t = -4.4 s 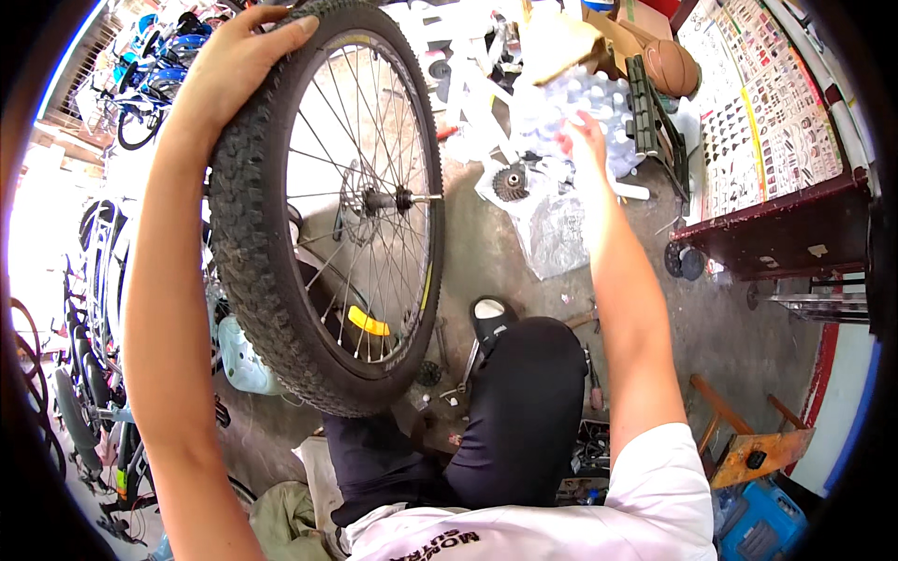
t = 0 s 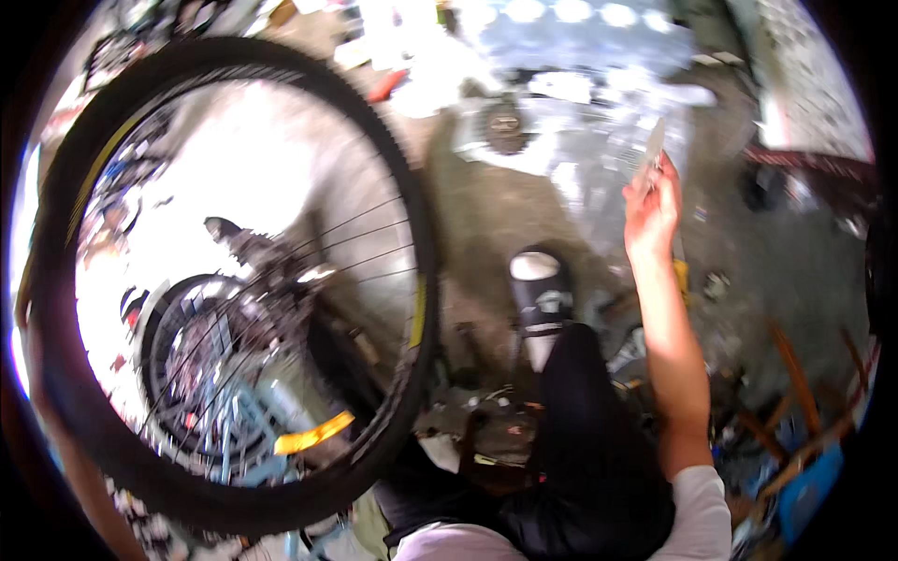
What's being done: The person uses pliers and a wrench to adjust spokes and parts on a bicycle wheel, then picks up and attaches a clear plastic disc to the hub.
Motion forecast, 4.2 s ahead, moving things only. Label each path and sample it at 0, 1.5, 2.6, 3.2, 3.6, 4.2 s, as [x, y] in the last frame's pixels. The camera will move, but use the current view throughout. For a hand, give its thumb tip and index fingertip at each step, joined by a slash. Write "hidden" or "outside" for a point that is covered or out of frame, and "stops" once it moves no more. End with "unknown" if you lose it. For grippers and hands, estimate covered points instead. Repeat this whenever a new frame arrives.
bicycle wheel with knobby black tire and yellow reflector: [246, 283] [229, 301] [229, 297] [246, 287] [259, 299] [377, 217]
clear plastic spoke protector disc: [651, 154] [326, 266] [318, 268] [291, 282] [283, 277] [336, 200]
left hand: [35, 322]/[36, 273] [38, 306]/[38, 256] [39, 308]/[43, 264] [62, 322]/[67, 288] [83, 323]/[85, 294] [237, 324]/[237, 308]
right hand: [658, 171]/[654, 153] [335, 305]/[327, 225] [335, 303]/[324, 231] [447, 273]/[465, 263] [451, 287]/[457, 288] [519, 119]/[519, 82]

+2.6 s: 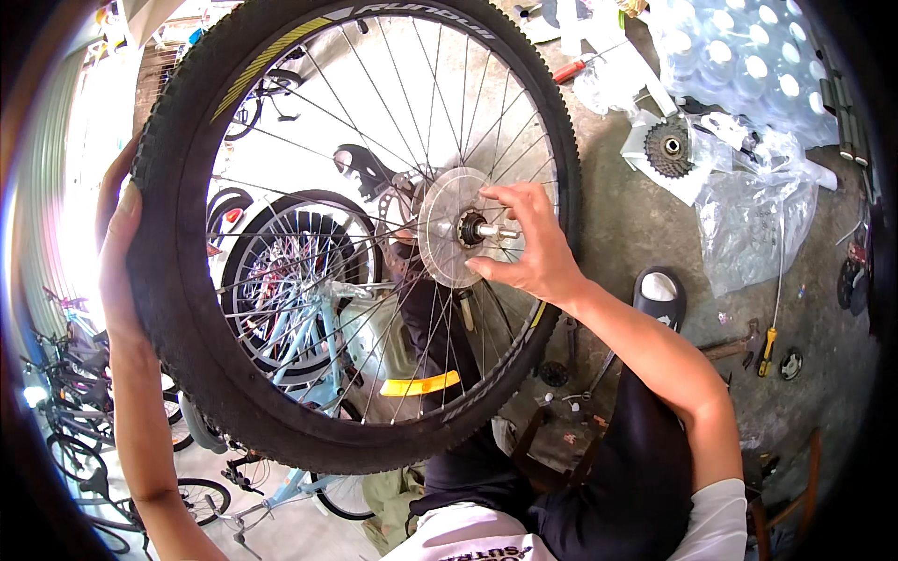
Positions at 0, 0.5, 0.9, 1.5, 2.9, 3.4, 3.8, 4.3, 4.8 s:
bicycle wheel with knobby black tire and yellow reflector: [368, 230] [385, 224] [389, 241] [519, 195] [563, 182] [558, 183] [543, 184] [557, 185] [557, 184]
clear plastic spoke protector disc: [464, 227] [431, 233] [425, 226] [487, 166] [519, 180] [520, 182] [501, 181] [524, 182] [527, 184]
large clear plastic bag: [754, 222] [754, 222] [754, 222] [754, 222] [754, 222] [754, 222] [754, 222] [754, 222] [776, 242]
left hand: [128, 181]/[144, 139] [151, 207]/[165, 175] [176, 214]/[185, 187] [341, 258]/[344, 243] [452, 250]/[449, 258] [456, 262]/[436, 262] [455, 268]/[424, 261] [499, 314]/[480, 283] [704, 298]/[689, 286]
right hand: [478, 266]/[490, 193] [572, 269]/[585, 264] [572, 283]/[574, 286] [681, 145]/[686, 110] [679, 133]/[682, 101] [693, 138]/[694, 105] [736, 209]/[739, 192] [767, 291]/[774, 283] [776, 253]/[797, 249]

